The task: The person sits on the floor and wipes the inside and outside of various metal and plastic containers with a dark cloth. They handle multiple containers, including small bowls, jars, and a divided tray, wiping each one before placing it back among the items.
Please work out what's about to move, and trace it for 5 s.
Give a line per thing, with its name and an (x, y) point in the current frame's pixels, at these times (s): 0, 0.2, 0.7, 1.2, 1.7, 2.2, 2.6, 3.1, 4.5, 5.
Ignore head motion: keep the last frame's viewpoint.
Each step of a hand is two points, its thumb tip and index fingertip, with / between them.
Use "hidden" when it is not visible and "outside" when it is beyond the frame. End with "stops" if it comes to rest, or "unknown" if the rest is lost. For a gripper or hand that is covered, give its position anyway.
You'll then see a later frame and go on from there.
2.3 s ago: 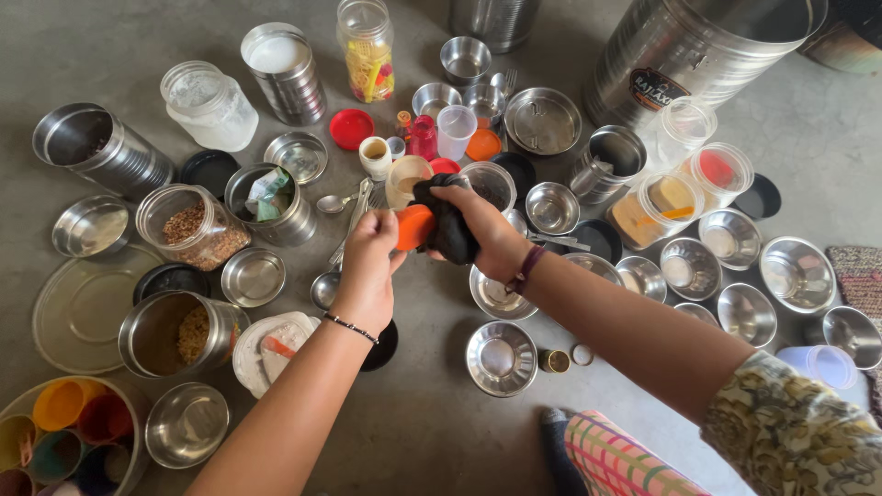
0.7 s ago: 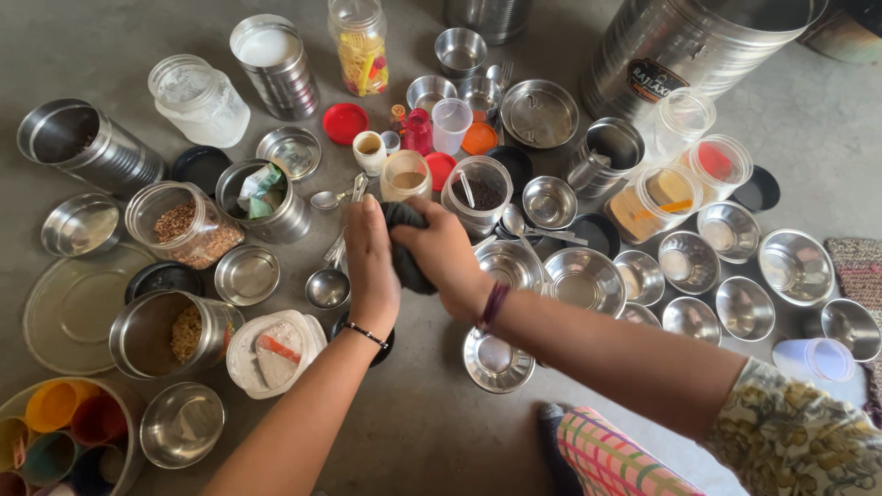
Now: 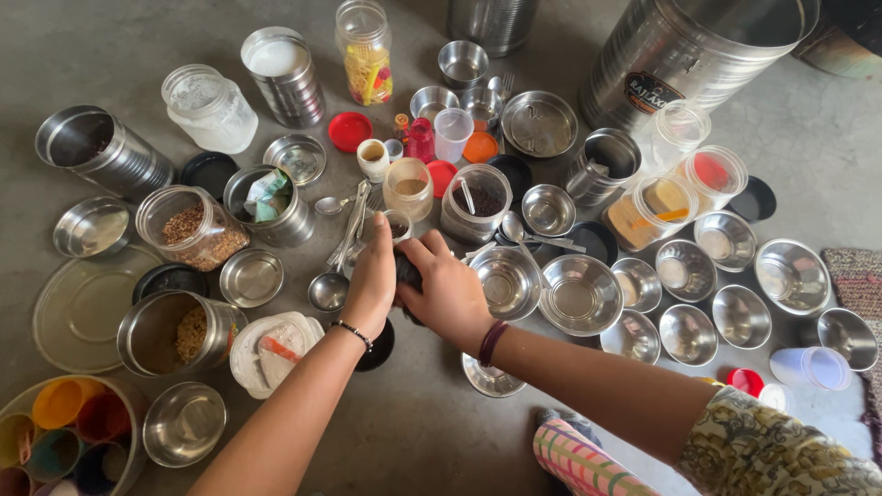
dark cloth: (407, 273) (405, 287) (419, 291) (415, 294) (424, 300) stops
orange jar lid: hidden hidden hidden (369, 283) (368, 241) (395, 214) (390, 226) (370, 218) (349, 231) (327, 223)
small clear spice jar: (395, 227) (395, 227) (395, 227) (395, 227) (395, 227) (395, 227) (404, 239) (400, 233) (382, 238) (366, 237)
left hand: (375, 220)/(408, 256) (375, 226)/(394, 249) (379, 231)/(413, 260) (356, 236)/(387, 277) (391, 244)/(355, 224) (409, 231)/(388, 199) (403, 238)/(381, 211) (400, 240)/(373, 214) (358, 224)/(335, 203) (346, 240)/(344, 202)
right hand: (398, 289)/(399, 251) (394, 274)/(400, 260) (409, 290)/(398, 262) (427, 303)/(409, 285) (409, 289)/(406, 253) (423, 267)/(424, 238) (413, 278)/(426, 224) (395, 266)/(403, 212) (376, 271)/(382, 209) (363, 278)/(379, 223)

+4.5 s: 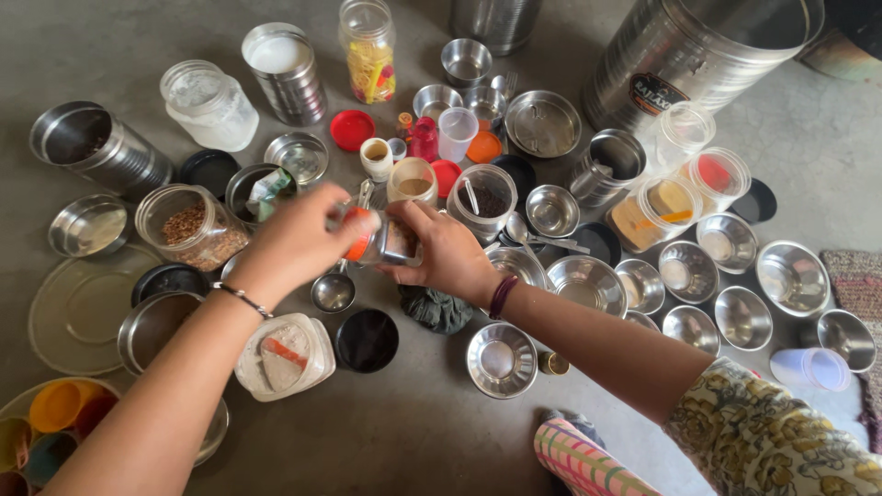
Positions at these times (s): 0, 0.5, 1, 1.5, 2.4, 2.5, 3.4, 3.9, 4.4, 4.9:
dark cloth: (436, 306) (436, 306) (436, 306) (412, 283) (385, 237) (373, 241) outside outside (71, 472) (387, 290)
orange jar lid: (358, 234) (342, 222) (344, 216) (316, 242) (306, 244) (291, 260) outside outside outside outside
small clear spice jar: (391, 241) (377, 238) (376, 241) (344, 259) (353, 249) (339, 257) outside outside outside outside
left hand: (365, 225)/(342, 204) (353, 242)/(351, 204) (357, 224)/(345, 200) (340, 247)/(307, 216) (339, 264)/(313, 206) (324, 285)/(292, 224) outside outside (17, 450)/outside (301, 328)/(298, 326)
right hand: (383, 274)/(390, 211) (370, 280)/(386, 225) (361, 279)/(364, 236) (425, 293)/(412, 266) (385, 216)/(348, 227) (373, 219)/(335, 234) outside outside (88, 489)/(88, 443) (360, 295)/(369, 273)

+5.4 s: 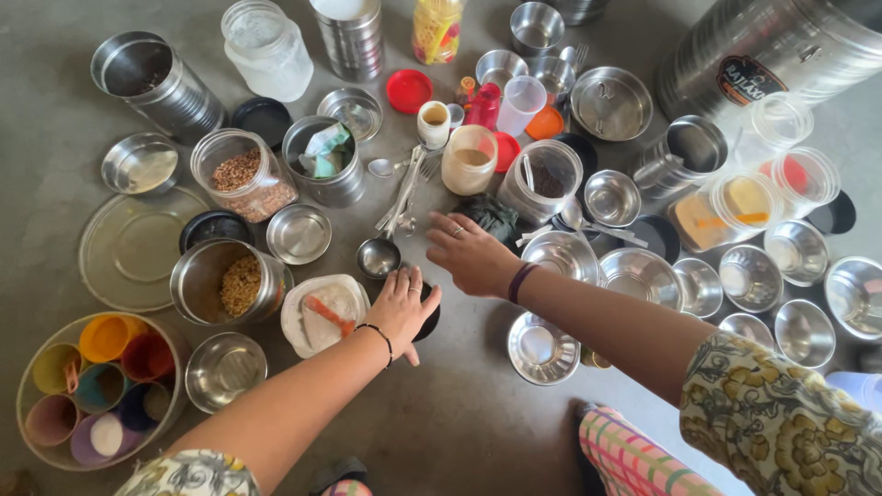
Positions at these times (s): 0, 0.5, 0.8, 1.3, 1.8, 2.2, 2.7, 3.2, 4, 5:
dark cloth: (485, 218) (464, 231) (455, 246) (426, 208) (399, 210) (417, 198) (434, 215) (408, 219) (373, 231) (361, 255)
black jar lid: (425, 311) (432, 272) (408, 257) (403, 246) (383, 243) (393, 243) (384, 243) (382, 208) (352, 244) (342, 250)
left hand: (410, 362)/(436, 285) (449, 303)/(414, 239) (399, 237)/(404, 230) (387, 209)/(425, 216) (372, 191)/(409, 202) (383, 203)/(414, 209) (327, 193)/(346, 204) (386, 218)/(369, 174) (333, 196)/(366, 198) (328, 200)/(362, 199)
right hand: (456, 271)/(436, 257) (476, 263)/(455, 217) (460, 240)/(462, 215) (415, 204)/(427, 178) (388, 219)/(402, 182) (408, 198)/(424, 177) (400, 211)/(398, 205) (425, 164)/(385, 188) (388, 247)/(380, 202) (370, 242)/(368, 248)

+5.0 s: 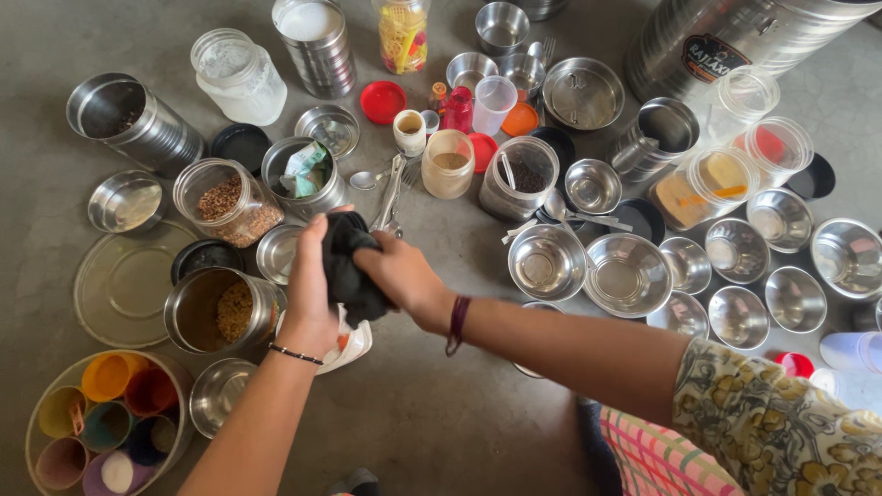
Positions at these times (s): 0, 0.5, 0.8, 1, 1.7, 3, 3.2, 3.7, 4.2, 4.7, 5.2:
dark cloth: (353, 269) (336, 266) (345, 267) (358, 256) (355, 289) (354, 235) (362, 249) (377, 300) (413, 265) (432, 260) (432, 260)
black jar lid: (333, 266) (319, 270) (336, 286) (344, 286) (333, 285) (341, 290) (335, 283) (322, 260) (314, 289) (327, 313) (333, 316)
square plastic jar of white powder: (339, 342) (339, 342) (339, 342) (339, 342) (339, 342) (339, 342) (339, 342) (339, 342) (339, 342) (323, 333) (330, 333)
left hand: (315, 219)/(348, 214) (302, 226)/(337, 227) (313, 231)/(352, 241) (316, 228)/(353, 236) (316, 234)/(341, 225) (308, 246)/(341, 252) (305, 236)/(338, 244) (294, 226)/(325, 215) (337, 292)/(317, 254) (358, 334)/(340, 281) (361, 355)/(350, 281)
right hand: (360, 255)/(360, 261) (359, 287)/(330, 255) (373, 293)/(333, 287) (380, 285)/(346, 257) (362, 259)/(348, 263) (376, 285)/(349, 275) (370, 293)/(346, 272) (376, 270)/(362, 280) (427, 282)/(412, 265) (362, 362)/(337, 277) (369, 360)/(334, 280)

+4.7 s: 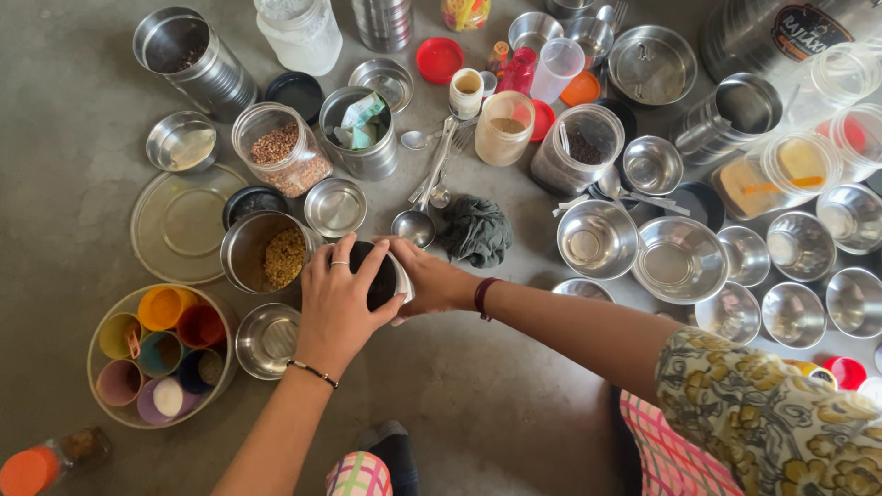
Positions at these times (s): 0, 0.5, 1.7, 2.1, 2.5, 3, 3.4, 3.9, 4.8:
square plastic jar of white powder: (391, 289) (394, 291) (398, 282) (401, 281) (404, 280) (410, 279) stops
left hand: (396, 298)/(383, 243) (396, 320)/(391, 244) (395, 294)/(381, 215) (403, 290)/(375, 208) (384, 289)/(409, 231) (396, 291)/(367, 224) (387, 309)/(378, 230) (398, 290)/(370, 225) (397, 306)/(374, 230)

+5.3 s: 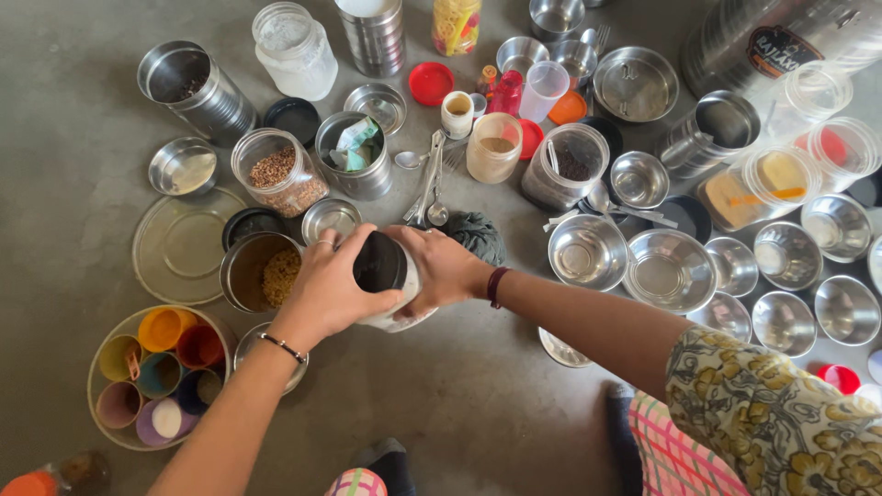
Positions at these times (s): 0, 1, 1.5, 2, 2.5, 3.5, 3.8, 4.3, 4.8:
dark cloth: (474, 237) (474, 237) (474, 237) (474, 237) (474, 237) (474, 237) (474, 237) (474, 237) (443, 251)
black jar lid: (378, 262) (221, 290) (60, 350) outside (2, 393) (0, 415) stops
square plastic jar of white powder: (395, 292) (279, 352) (75, 405) (2, 418) (21, 400) (31, 418) stops
left hand: (394, 301)/(370, 225) (211, 304)/(218, 268) (63, 419)/outside (5, 416)/outside (35, 396)/outside (359, 256)/(357, 254) (379, 273)/(371, 255) (379, 265)/(367, 255) (390, 274)/(381, 257)
right hand: (404, 322)/(384, 235) (261, 343)/(223, 276) (64, 448)/(1, 325) (22, 440)/outside (23, 444)/outside (391, 258)/(367, 251) (416, 273)/(379, 257) (427, 270)/(396, 254) (457, 275)/(447, 235)

